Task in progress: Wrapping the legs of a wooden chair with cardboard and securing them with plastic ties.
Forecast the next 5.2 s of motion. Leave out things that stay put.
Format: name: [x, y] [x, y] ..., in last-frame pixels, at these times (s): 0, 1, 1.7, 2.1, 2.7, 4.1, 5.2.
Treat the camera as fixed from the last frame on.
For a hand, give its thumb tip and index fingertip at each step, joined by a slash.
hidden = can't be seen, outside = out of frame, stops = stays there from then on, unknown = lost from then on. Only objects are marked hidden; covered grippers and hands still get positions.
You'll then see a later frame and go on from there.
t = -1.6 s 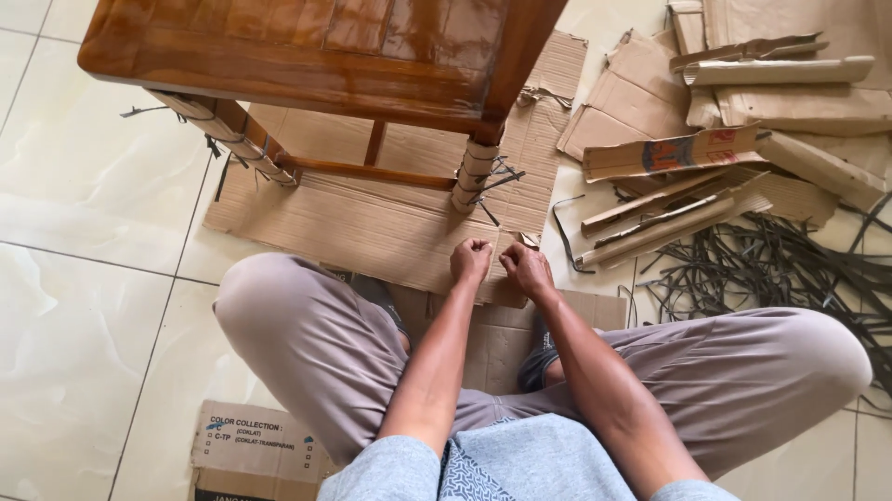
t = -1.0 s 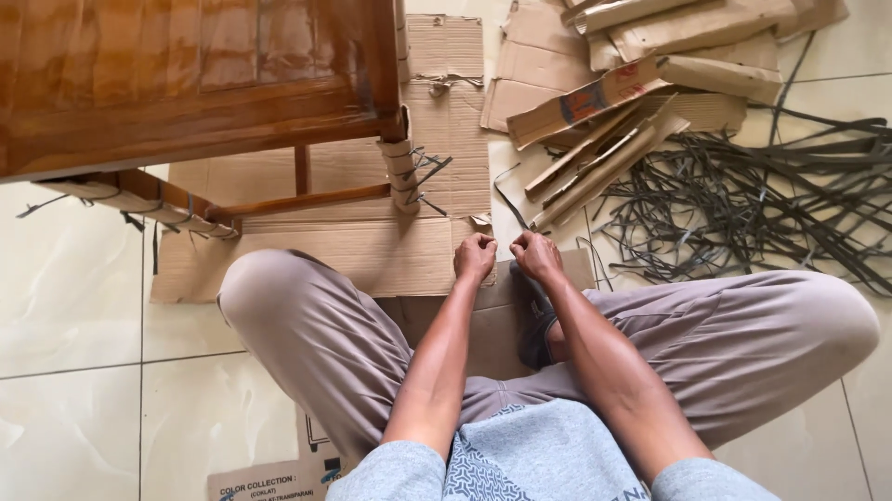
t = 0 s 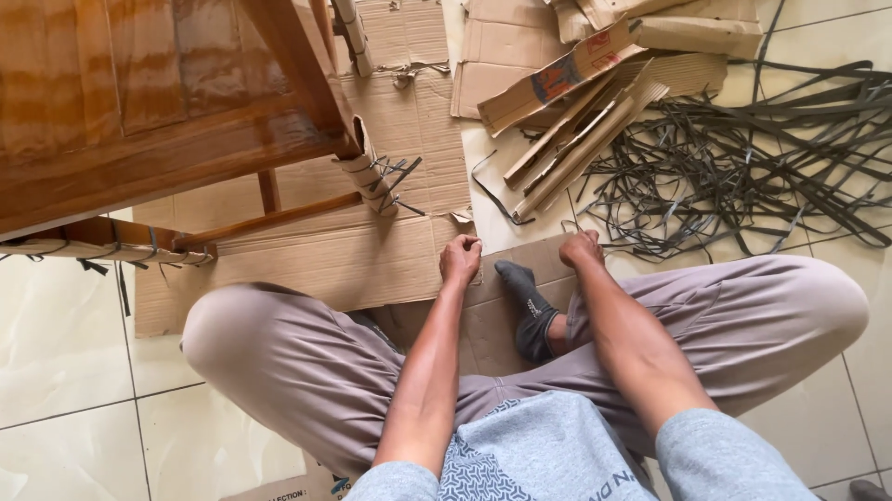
black plastic tie: [571, 227] [494, 192] [458, 231] [441, 250] [451, 267] [413, 252] [405, 274]
left hand: [479, 244]/[479, 241] [475, 227]/[478, 232] [458, 243]/[460, 246] [436, 268]/[437, 264] [389, 251]/[375, 232] [389, 261]/[396, 263] [403, 257]/[404, 262]
right hand: [569, 247]/[588, 240] [508, 216]/[504, 211] [456, 217]/[455, 218] [443, 216]/[442, 216] [434, 218]/[429, 211] [428, 237]/[434, 240] [402, 283]/[403, 280]

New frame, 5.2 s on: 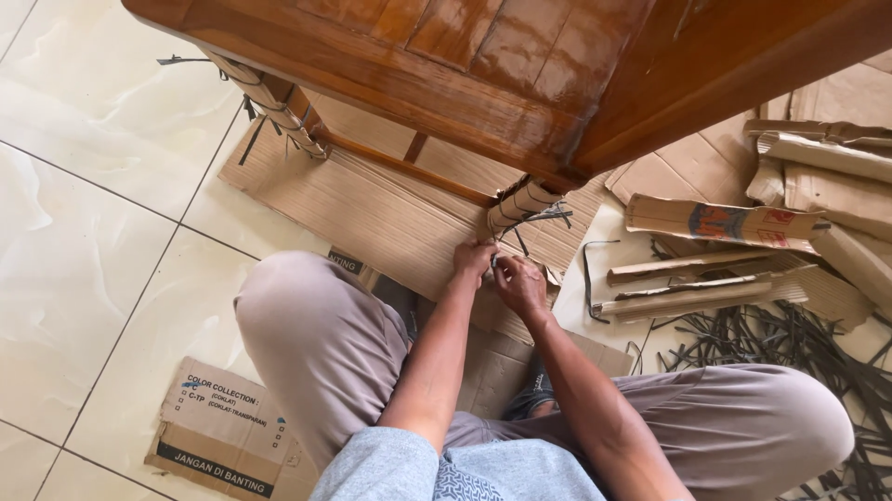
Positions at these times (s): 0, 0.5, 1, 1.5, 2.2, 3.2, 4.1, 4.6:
black plastic tie: [495, 260] [498, 245] [500, 243] [497, 239] [504, 238] stops
left hand: [498, 243]/[493, 247] [492, 253]/[495, 256] [493, 245]/[491, 248] [486, 224]/[491, 240] [499, 238]/[499, 238] [499, 244]/[499, 237] [487, 251]/[494, 244] [505, 234]/[502, 237]
right hand: [495, 267]/[497, 265] [500, 243]/[502, 240] [502, 245]/[498, 241] [498, 241]/[498, 239] [505, 241]/[506, 238] [521, 236]/[528, 245] [511, 235]/[513, 236] [507, 238]/[510, 235]

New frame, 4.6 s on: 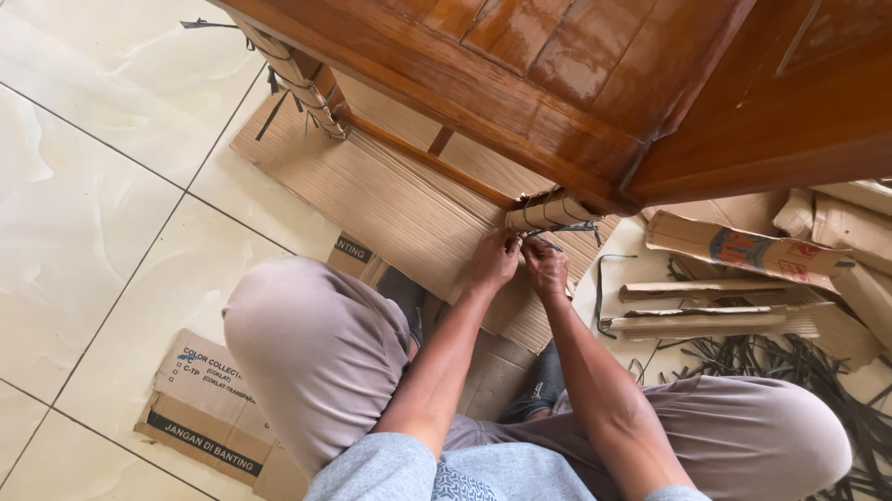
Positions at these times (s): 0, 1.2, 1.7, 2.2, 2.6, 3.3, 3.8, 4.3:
black plastic tie: [523, 241] [520, 238] [522, 237] [523, 239] [519, 236] [524, 230] [535, 233] [652, 243]
left hand: [519, 240]/[515, 242] [517, 239]/[514, 236] [516, 240]/[514, 241] [519, 243]/[515, 246] [515, 238]/[511, 238] [508, 233]/[510, 235] [509, 231]/[505, 227] [505, 177]/[507, 167]
right hand: [519, 244]/[523, 241] [525, 239]/[528, 239] [521, 248]/[519, 237] [524, 245]/[521, 240] [522, 242]/[519, 243] [539, 235]/[551, 234] [567, 240]/[572, 236] [672, 172]/[672, 161]

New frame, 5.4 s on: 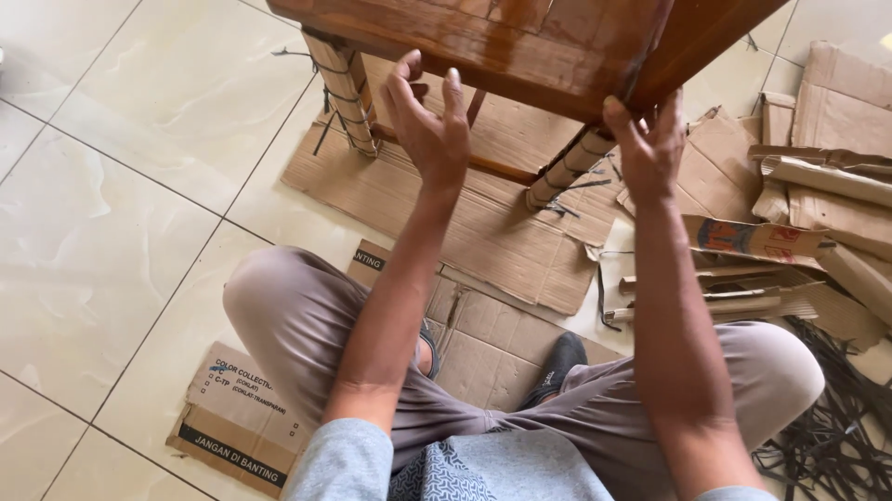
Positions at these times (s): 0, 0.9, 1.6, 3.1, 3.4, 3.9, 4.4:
narrow folded cardboard strip: [704, 276] [704, 276] [704, 276] [704, 276] [737, 329] [721, 305] [649, 265]
left hand: [451, 75]/[419, 55] [421, 31]/outside [434, 83]/[483, 38] [705, 330]/[712, 324] [662, 357]/[672, 349] [632, 310]/[647, 296] [560, 255]/[592, 225]
right hand: [608, 104]/[641, 67] [663, 65]/[665, 60] [688, 81]/[688, 74] [688, 325]/[686, 318] [645, 343]/[659, 332] [651, 318]/[649, 305] [586, 251]/[583, 250]

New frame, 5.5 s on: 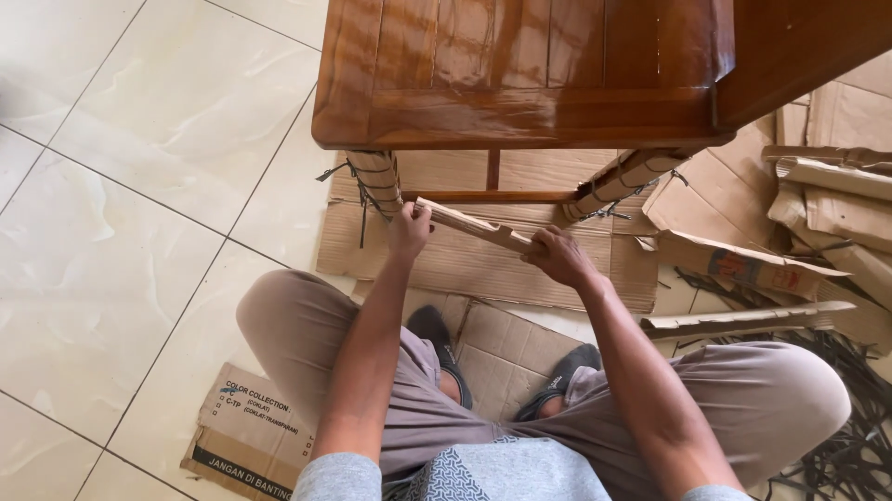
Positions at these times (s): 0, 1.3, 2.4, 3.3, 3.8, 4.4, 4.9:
narrow folded cardboard strip: [477, 228] [482, 218] [469, 205] [482, 206] stops
black plastic tie: hidden hidden hidden hidden [687, 398] [635, 345] [601, 282]
left hand: [430, 210]/[424, 217] [435, 223]/[445, 208] [538, 242]/[552, 209] [617, 351]/[625, 346] [594, 345]/[600, 341] [637, 321]/[631, 323] [607, 297]/[606, 308]
right hand: [525, 263]/[530, 244] [528, 230]/[536, 207] [565, 262]/[575, 239] [662, 388]/[674, 388] [686, 404]/[696, 414] [620, 351]/[632, 326] [601, 329]/[597, 325]

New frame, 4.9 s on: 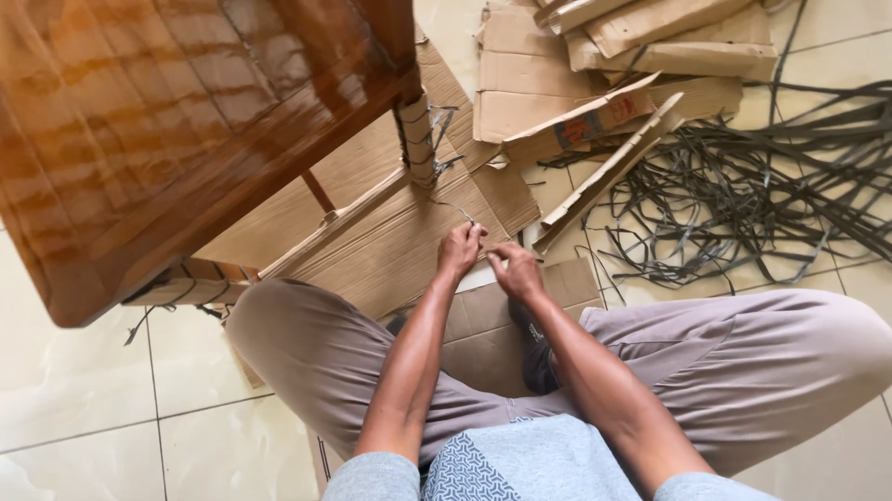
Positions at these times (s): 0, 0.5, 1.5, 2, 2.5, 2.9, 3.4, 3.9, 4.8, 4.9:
narrow folded cardboard strip: [337, 223] [337, 223] [316, 256] [314, 257] [316, 259] [319, 256] [327, 261] [318, 250] [319, 255] [321, 257]
black plastic tie: [464, 217] [459, 222] [429, 270] [402, 250] [408, 249] [397, 204] [398, 199] [397, 202] [378, 208] [379, 209]
left hand: [476, 227]/[486, 235] [466, 251]/[470, 256] [381, 219]/[377, 201] [381, 192]/[375, 197] [387, 195]/[380, 192] [391, 190]/[382, 185] [388, 207]/[397, 192] [401, 185]/[397, 180] [397, 193]/[400, 194] [398, 198]/[394, 200]
right hand: [490, 256]/[487, 254] [459, 224]/[460, 221] [415, 220]/[414, 224] [393, 198]/[396, 203] [390, 195]/[399, 205] [390, 199]/[391, 207] [391, 186]/[391, 194] [396, 209]/[401, 210] [382, 206]/[380, 205] [383, 204]/[382, 204]

